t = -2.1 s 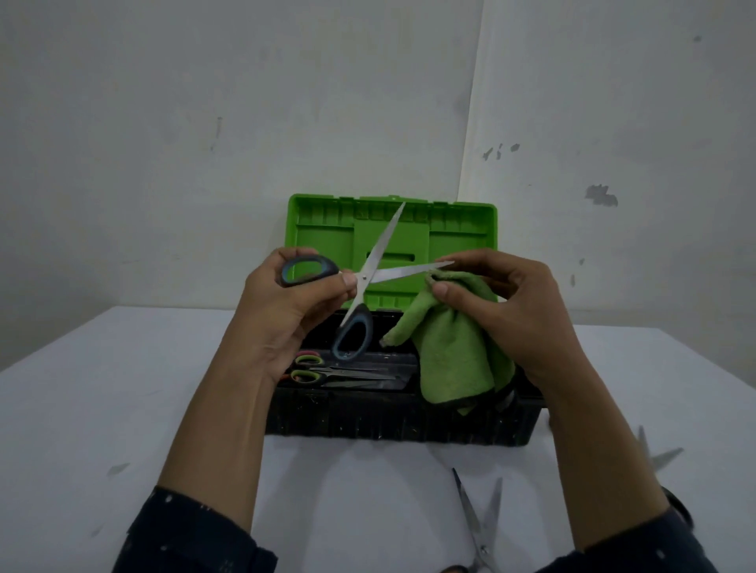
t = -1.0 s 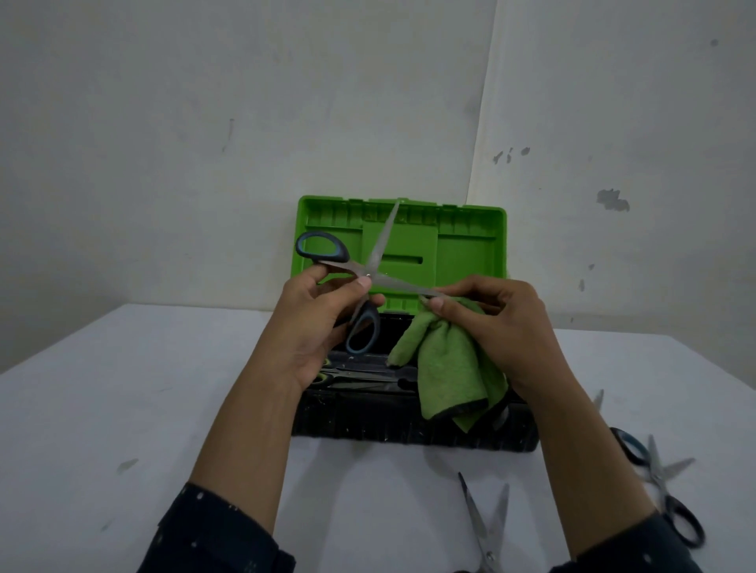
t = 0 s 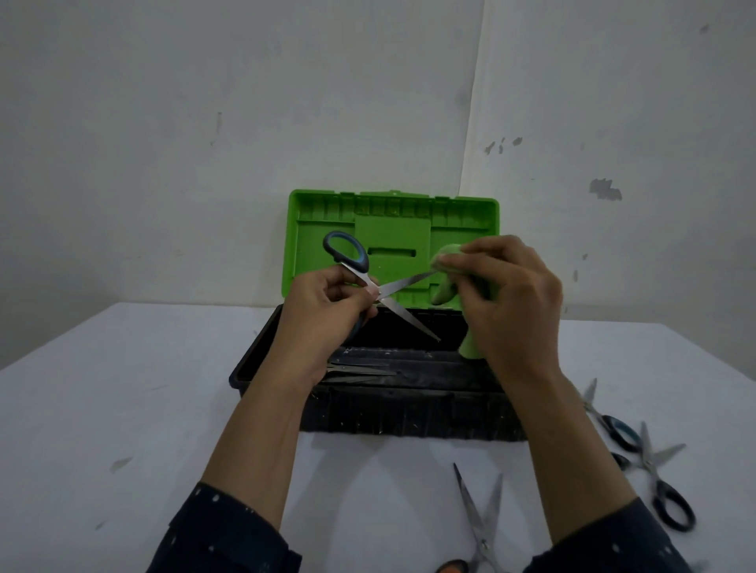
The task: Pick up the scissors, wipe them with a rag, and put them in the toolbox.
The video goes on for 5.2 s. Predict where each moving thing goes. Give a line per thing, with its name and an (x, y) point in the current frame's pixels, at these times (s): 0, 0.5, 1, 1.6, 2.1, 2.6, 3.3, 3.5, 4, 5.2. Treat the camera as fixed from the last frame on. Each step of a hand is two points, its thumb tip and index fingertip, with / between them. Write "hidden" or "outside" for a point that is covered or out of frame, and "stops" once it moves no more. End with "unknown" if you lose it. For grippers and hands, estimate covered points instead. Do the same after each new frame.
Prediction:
blue and black handled scissors: (380, 293) (378, 299) (373, 280) (373, 279) (371, 276) (366, 279) (361, 282) (360, 285) (350, 280) (351, 283)
green rag with black trim: (457, 295) (457, 319) (411, 346) (426, 348) (407, 344) (431, 294) (473, 338) (452, 356) (430, 348) (459, 334)
left hand: (374, 292)/(378, 290) (371, 298)/(374, 294) (372, 279)/(372, 278) (364, 272)/(364, 268) (366, 270)/(368, 269) (364, 276)/(365, 270) (356, 278)/(328, 273) (354, 278)/(317, 273) (345, 282)/(356, 274) (353, 278)/(351, 285)
right hand: (450, 273)/(438, 261) (460, 290)/(442, 277) (395, 298)/(380, 290) (417, 297)/(409, 289) (399, 300)/(383, 296) (421, 279)/(403, 271) (449, 300)/(447, 277) (418, 333)/(411, 295) (399, 325)/(399, 293) (440, 289)/(448, 251)

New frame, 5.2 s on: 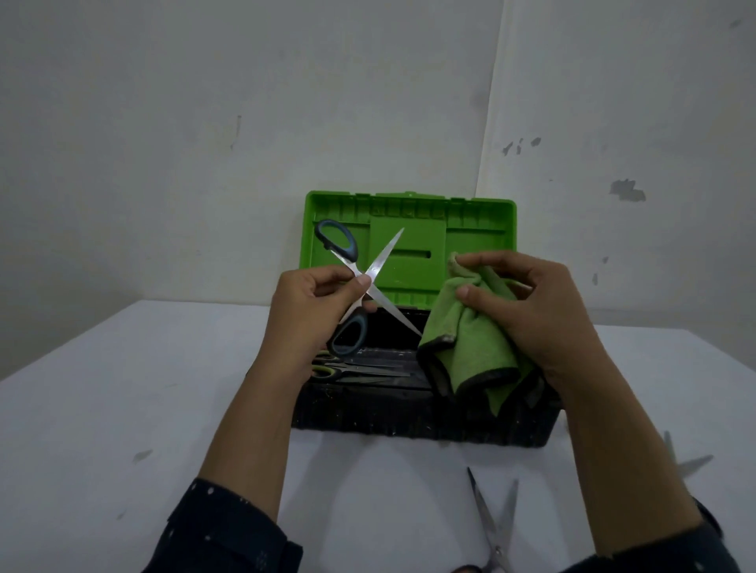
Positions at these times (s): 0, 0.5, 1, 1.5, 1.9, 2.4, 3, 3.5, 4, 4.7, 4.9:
blue and black handled scissors: (366, 284) (373, 286) (376, 290) (368, 282) (367, 286) (375, 288) (380, 285) (379, 290) (387, 283) (397, 323) (380, 300)
green rag with black trim: (475, 337) (427, 339) (424, 348) (422, 346) (443, 352) (456, 344) (416, 334) (484, 325) (418, 373) (454, 390) (441, 355)
left hand: (368, 279)/(367, 286) (374, 281)/(376, 290) (376, 280)/(385, 288) (362, 269)/(371, 275) (361, 277)/(372, 288) (369, 276)/(380, 286) (374, 279)/(393, 286) (371, 281)/(380, 287) (378, 278)/(385, 284) (408, 327)/(407, 319) (381, 296)/(377, 293)
right hand: (456, 291)/(464, 253) (407, 315)/(383, 297) (408, 315)/(386, 303) (406, 308)/(384, 293) (422, 313)/(396, 306) (441, 302)/(419, 286) (403, 299)/(393, 279) (480, 282)/(477, 252) (392, 318)/(410, 303) (418, 348)/(417, 332) (418, 305)/(418, 292)

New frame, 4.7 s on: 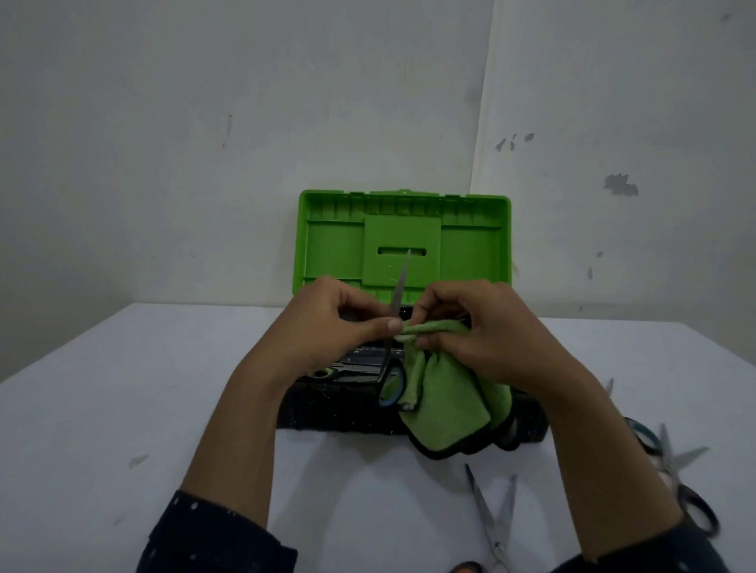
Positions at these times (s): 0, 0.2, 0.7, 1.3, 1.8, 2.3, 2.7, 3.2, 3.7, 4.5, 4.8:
blue and black handled scissors: (393, 321) (376, 299) (378, 275) (368, 260) (368, 268) (376, 265) (371, 263) (379, 266) (378, 273) stops
green rag with black trim: (451, 388) (438, 353) (422, 354) (417, 355) (386, 369) (416, 377) (397, 364) (440, 363) (401, 349) (416, 384) (439, 370)
left hand: (404, 325)/(403, 317) (376, 295)/(373, 292) (371, 275)/(372, 275) (364, 264)/(364, 265) (363, 268)/(366, 267) (372, 260)/(371, 267) (366, 259)/(362, 265) (374, 261)/(374, 264) (371, 267)/(374, 267) (364, 260)/(368, 261) (369, 264)/(375, 271)
right hand: (415, 346)/(413, 330) (414, 303)/(413, 289) (397, 291)/(392, 268) (394, 293)/(390, 267) (372, 305)/(367, 281) (395, 297)/(386, 283) (379, 303)/(375, 287) (416, 298)/(400, 287) (401, 305)/(403, 287) (391, 317)/(395, 311) (415, 302)/(418, 288)

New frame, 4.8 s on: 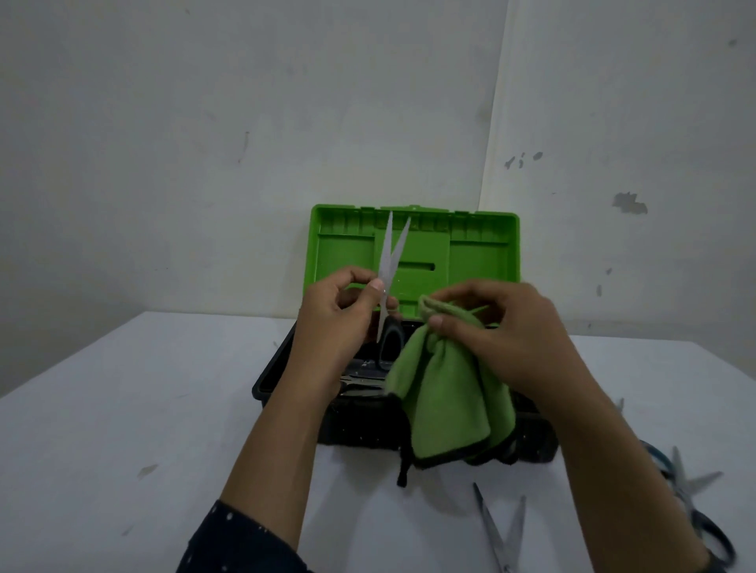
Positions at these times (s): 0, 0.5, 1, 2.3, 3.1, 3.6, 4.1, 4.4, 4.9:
blue and black handled scissors: (385, 287) (409, 310) (409, 321) (410, 329) (441, 355) (434, 388) stops
green rag with black trim: (450, 388) (441, 364) (440, 376) (479, 376) (498, 490) (495, 507) (461, 485) (291, 525) (313, 516)
left hand: (381, 280)/(387, 288) (412, 321)/(409, 321) (418, 323)/(421, 335) (407, 387)/(406, 328) (436, 368)/(437, 357) (430, 399)/(432, 381) (387, 340)/(392, 328) (243, 368)/(242, 370) (230, 486)/(228, 489)
right hand: (427, 319)/(430, 305) (436, 307)/(434, 284) (425, 312)/(425, 296) (469, 311)/(470, 294) (468, 447)/(456, 423) (479, 463)/(460, 433) (413, 424)/(394, 394) (257, 462)/(252, 434) (289, 463)/(277, 443)

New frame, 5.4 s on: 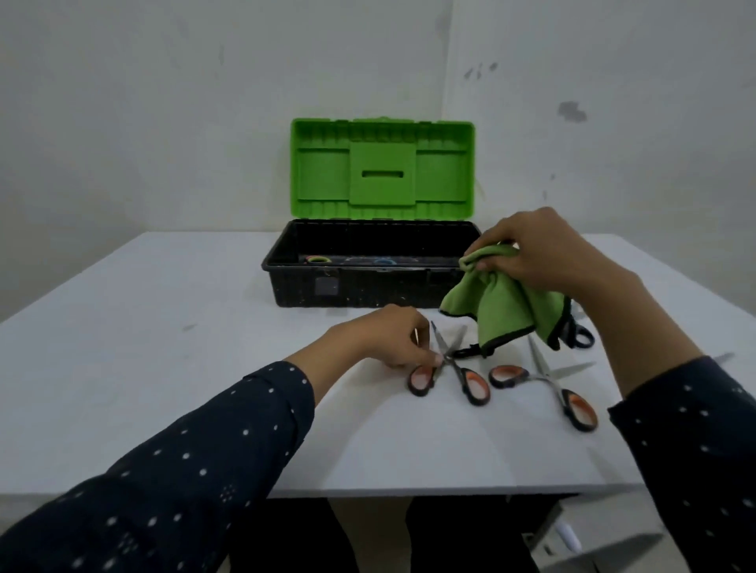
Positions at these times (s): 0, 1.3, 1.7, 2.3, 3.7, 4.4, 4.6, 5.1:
green rag with black trim: (506, 299) (420, 220) (415, 210) (395, 199) (398, 207) (404, 198) (396, 211) (410, 214)
orange and black handled scissors: (448, 358) (356, 166) (364, 173) (363, 169) (366, 187) (362, 187) (368, 190) (367, 196)
left hand: (443, 362)/(422, 354) (359, 170)/(354, 162) (370, 171)/(361, 164) (353, 173)/(359, 166) (367, 190)/(364, 181) (373, 196)/(363, 183) (380, 196)/(369, 189) (371, 198)/(367, 198)
right hand: (479, 269)/(467, 257) (402, 175)/(399, 165) (402, 167)/(407, 155) (383, 173)/(382, 145) (393, 171)/(391, 150) (402, 160)/(400, 139) (386, 184)/(377, 159) (395, 187)/(383, 169)

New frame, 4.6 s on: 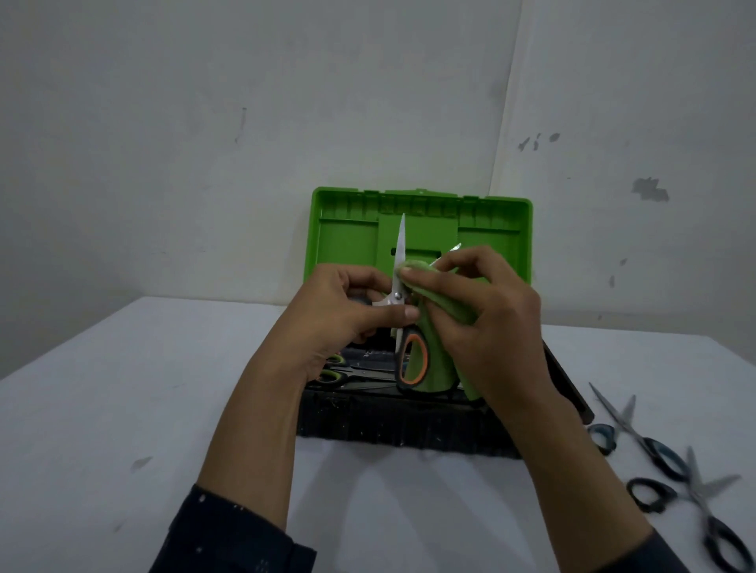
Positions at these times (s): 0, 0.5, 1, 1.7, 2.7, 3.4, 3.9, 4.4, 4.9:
green rag with black trim: (439, 337) (460, 340) (505, 315) (464, 342) (451, 357) (457, 344) (467, 343) (444, 363) (436, 359)
orange and black handled scissors: (399, 295) (397, 298) (400, 310) (404, 312) (414, 315) (416, 321) (416, 329) (406, 298) (404, 295)
left hand: (417, 316)/(401, 300) (403, 311)/(397, 307) (407, 324)/(401, 318) (402, 320)/(395, 319) (415, 322)/(406, 319) (417, 329)/(406, 324) (417, 337)/(409, 332) (406, 303)/(403, 299) (400, 300)/(402, 292)
right hand: (426, 295)/(416, 261) (439, 298)/(423, 273) (488, 272)/(484, 245) (430, 292)/(431, 267) (420, 302)/(426, 284) (442, 286)/(449, 271) (465, 277)/(469, 266) (412, 303)/(415, 286) (412, 297)/(415, 282)

